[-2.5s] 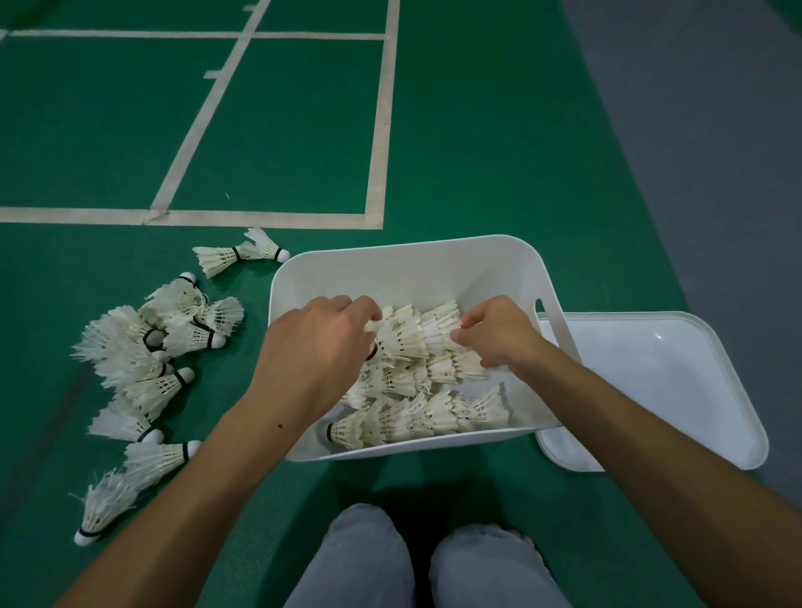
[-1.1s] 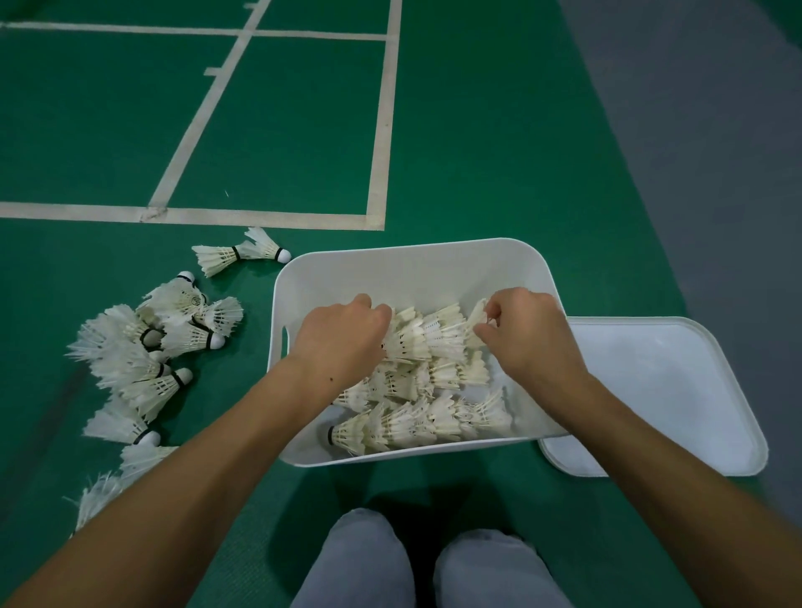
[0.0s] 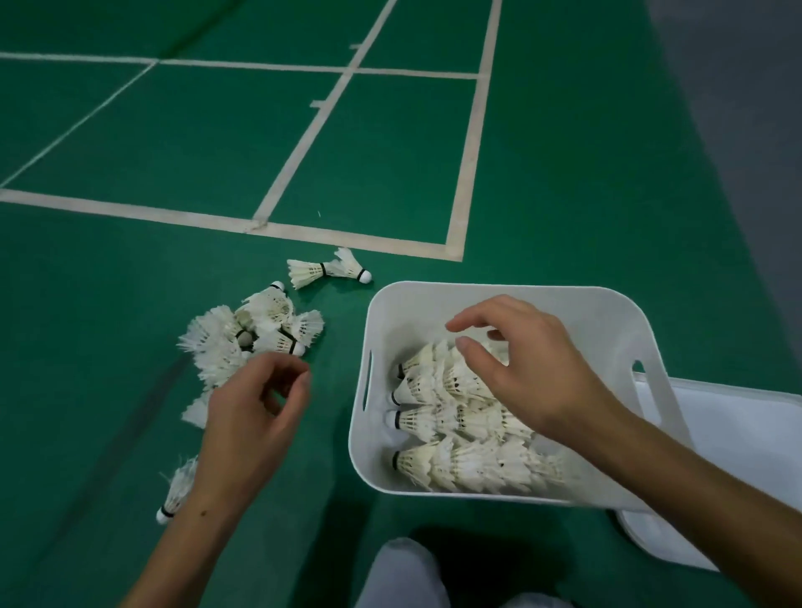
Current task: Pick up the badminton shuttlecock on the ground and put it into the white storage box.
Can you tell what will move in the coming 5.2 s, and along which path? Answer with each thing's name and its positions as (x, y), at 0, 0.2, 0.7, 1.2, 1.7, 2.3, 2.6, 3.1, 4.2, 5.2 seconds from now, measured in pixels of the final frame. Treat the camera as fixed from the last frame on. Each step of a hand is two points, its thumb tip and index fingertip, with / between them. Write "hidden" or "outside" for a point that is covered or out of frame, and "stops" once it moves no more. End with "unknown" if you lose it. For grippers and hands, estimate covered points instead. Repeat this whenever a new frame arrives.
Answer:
white feather shuttlecock: (307, 327) (307, 327) (307, 327) (309, 317) (323, 262) (484, 381) (453, 404) (413, 433) stops
white feather shuttlecock: (278, 342) (278, 342) (278, 342) (284, 337) (290, 318) (390, 336) (396, 349) (404, 369) hidden hidden
frayed white feather shuttlecock: (269, 318) (269, 318) (269, 318) (283, 301) (293, 285) (406, 269) (410, 288) (420, 313) (412, 370) (435, 394)
left hand: (302, 380)/(306, 377) (259, 363)/(257, 355) (275, 329)/(271, 304) (273, 325)/(284, 321) (283, 300)/(283, 293) (379, 298)/(379, 288) (379, 313)/(380, 306) (394, 337)/(395, 330) (404, 348)/(409, 344) (429, 390)/(448, 350)
right hand: (463, 335)/(450, 325) (386, 298)/(377, 295) (309, 305)/(305, 308) (322, 299)/(315, 304) (338, 253)/(330, 253) (507, 389)/(517, 372) (431, 431)/(420, 417) (411, 410)/(412, 399) (450, 424)/(468, 442) (441, 395)/(434, 362)

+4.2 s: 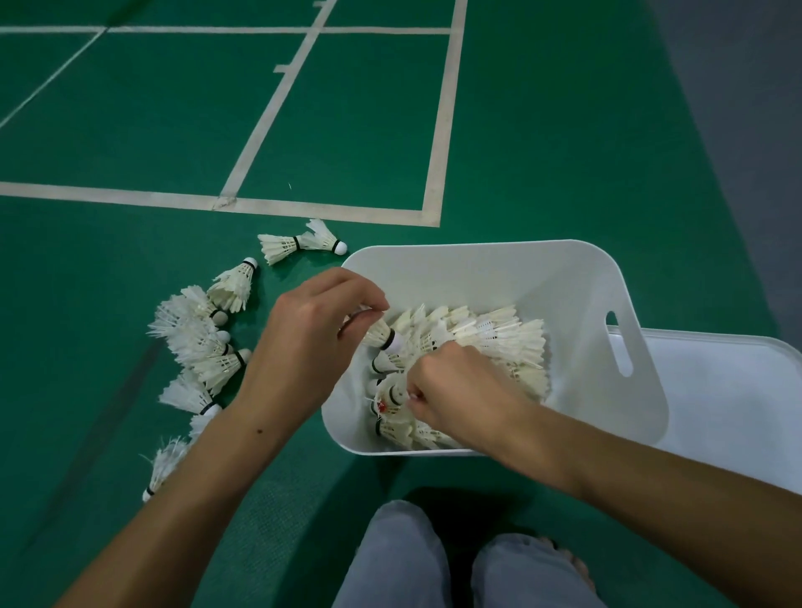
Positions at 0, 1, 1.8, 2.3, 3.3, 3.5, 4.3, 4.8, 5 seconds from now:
frayed white feather shuttlecock: (380, 333) (402, 356) hidden hidden hidden hidden hidden hidden hidden
white feather shuttlecock: (203, 424) (203, 424) (203, 424) (203, 424) (203, 424) (203, 424) (245, 348) (246, 258) (308, 251)
frayed white feather shuttlecock: (165, 465) (165, 465) (165, 465) (165, 465) (165, 465) (165, 465) (238, 400) (236, 342) (291, 353)
white feather shuttlecock: (349, 311) (349, 311) (349, 311) (349, 311) (349, 311) (349, 311) (308, 297) (259, 231) (328, 217)
left hand: (372, 312)/(376, 308) (398, 352)/(414, 310) (402, 390)/(390, 373) (405, 367)/(409, 344) (202, 432)/(158, 424) (223, 438)/(186, 430) (240, 368)/(232, 387) (241, 287)/(229, 324) (301, 285)/(271, 323)
right hand: (426, 386)/(443, 402) (412, 357)/(404, 325) (439, 396)/(444, 407) (439, 412)/(439, 392) (315, 244)/(319, 246) (327, 275)/(335, 275) (309, 284)/(305, 279) (287, 224)/(283, 203) (353, 217)/(348, 189)

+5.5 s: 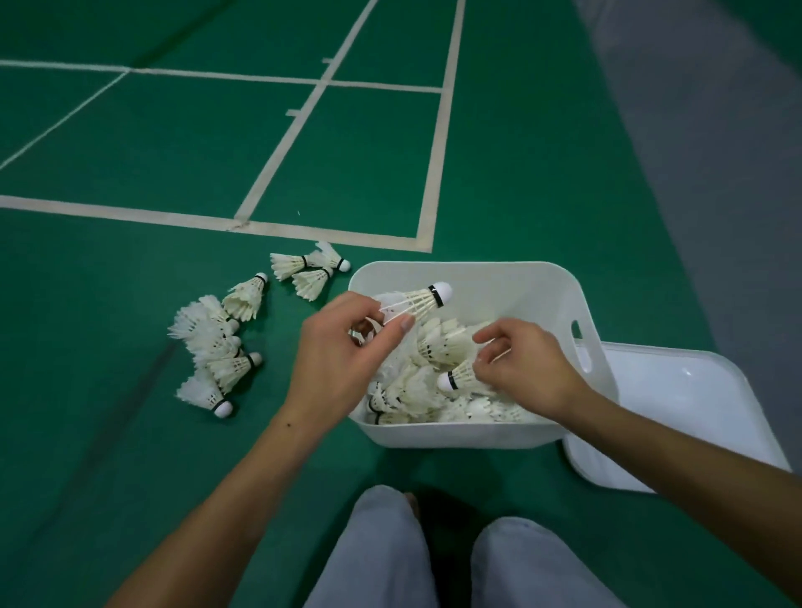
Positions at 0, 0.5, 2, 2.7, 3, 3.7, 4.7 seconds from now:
white feather shuttlecock: (415, 303) (434, 332) (442, 382) (448, 367) (497, 351) (473, 389) hidden
white feather shuttlecock: (467, 375) (432, 379) hidden hidden hidden hidden hidden
left hand: (408, 319)/(388, 337) (422, 344)/(402, 350) (440, 382)/(438, 373) (458, 308)/(448, 335) (452, 343)/(440, 340) (447, 399)/(434, 372) (217, 374)/(213, 375)
right hand: (482, 366)/(475, 344) (436, 389)/(434, 362) (453, 387)/(474, 402) (434, 387)/(444, 374) (493, 352)/(518, 353) (475, 399)/(486, 386) (331, 300)/(337, 304)

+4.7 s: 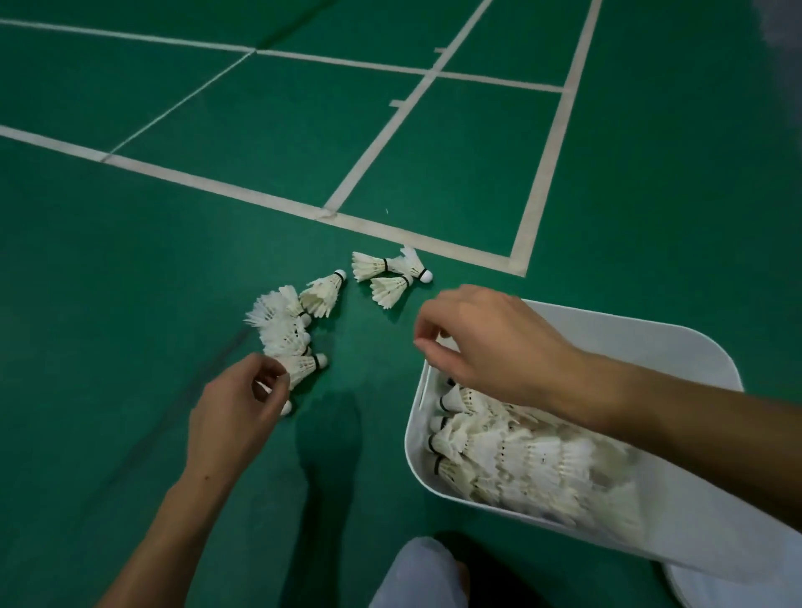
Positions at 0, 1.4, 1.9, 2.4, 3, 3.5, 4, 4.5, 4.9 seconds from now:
white feather shuttlecock: (301, 367) (323, 367) (558, 334) (646, 451) (597, 464) hidden hidden hidden hidden
white feather shuttlecock: (274, 397) (266, 414) (400, 412) (456, 491) (452, 482) (460, 483) (462, 477) (464, 472) (465, 469)
frayed white feather shuttlecock: (284, 337) (277, 337) (448, 305) (555, 416) (565, 421) (586, 442) (660, 469) (599, 466) (613, 467)
left hand: (284, 380)/(280, 381) (255, 341)/(263, 350) (427, 311)/(424, 318) (553, 408)/(536, 413) (562, 413)/(546, 417) (593, 430)/(578, 429) (551, 446)/(545, 411) (535, 451)/(533, 424) (592, 473)/(560, 439)
right hand: (419, 337)/(423, 341) (329, 380)/(345, 357) (562, 361)/(574, 349) (663, 455)/(679, 485) (594, 466)/(594, 468) (609, 461)/(600, 419) (690, 461)/(692, 454) (616, 489)/(613, 478) (639, 485)/(647, 486)

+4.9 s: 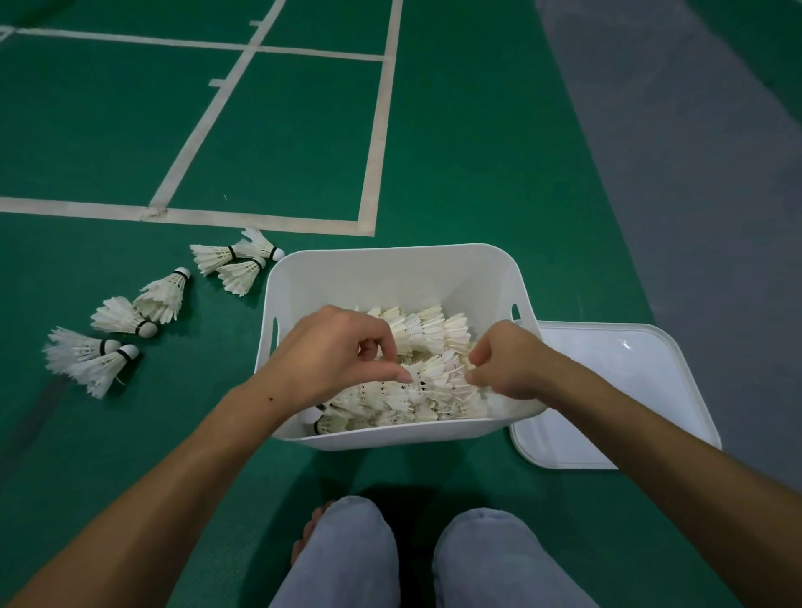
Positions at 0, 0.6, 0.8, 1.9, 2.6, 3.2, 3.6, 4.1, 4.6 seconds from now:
white feather shuttlecock: (313, 411) (435, 340) (496, 334) (456, 367) hidden hidden hidden hidden hidden
white feather shuttlecock: (212, 257) (212, 257) (212, 257) (212, 257) (212, 257) (212, 257) (212, 257) (235, 257) (234, 191)
white feather shuttlecock: (239, 276) (239, 276) (239, 276) (239, 276) (239, 276) (239, 276) (239, 276) (245, 286) (243, 236)
white feather shuttlecock: (259, 246) (259, 246) (259, 246) (259, 246) (259, 246) (259, 246) (259, 246) (279, 251) (314, 179)
left hand: (414, 376)/(393, 359) (443, 301)/(426, 287) (453, 347)/(451, 320) (440, 383)/(444, 363) (351, 322)/(354, 324) (230, 280)/(209, 268) (250, 272)/(202, 230) (237, 273)/(223, 251) (226, 224)/(206, 188)
right hand: (470, 378)/(475, 378) (435, 356)/(444, 344) (495, 331)/(496, 337) (465, 373)/(463, 356) (409, 320)/(401, 314) (269, 224)/(265, 226) (265, 234)/(244, 222) (274, 248)/(274, 240) (318, 174)/(328, 180)

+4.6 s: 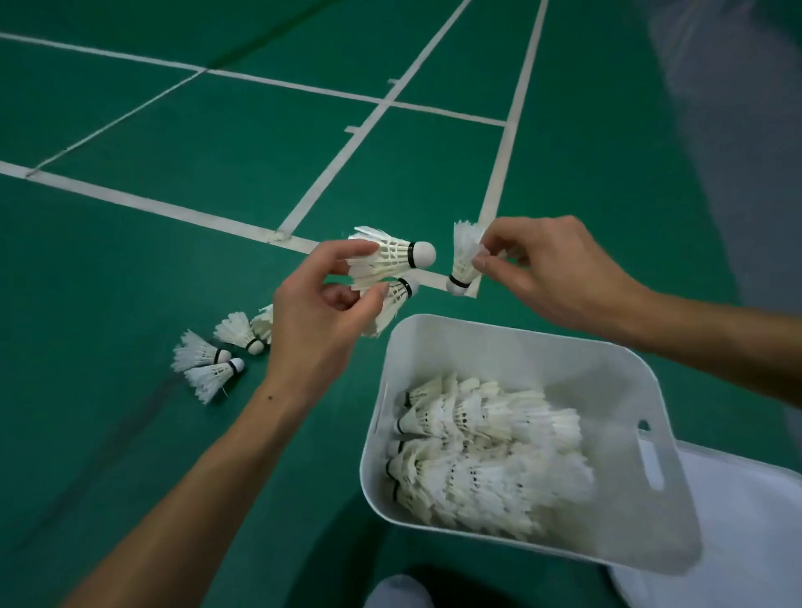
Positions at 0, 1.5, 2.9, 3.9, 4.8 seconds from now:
white feather shuttlecock: (390, 255) (473, 369) (446, 398) (452, 379) hidden
white feather shuttlecock: (391, 301) (467, 416) hidden hidden hidden
left hand: (381, 289)/(375, 254) (451, 405)/(454, 365) (444, 423)/(454, 399) (446, 403)/(435, 355) (350, 361)/(354, 362)
right hand: (477, 256)/(484, 263) (487, 350)/(455, 345) (461, 378)/(455, 370) (473, 379)/(473, 389) (416, 353)/(410, 347)

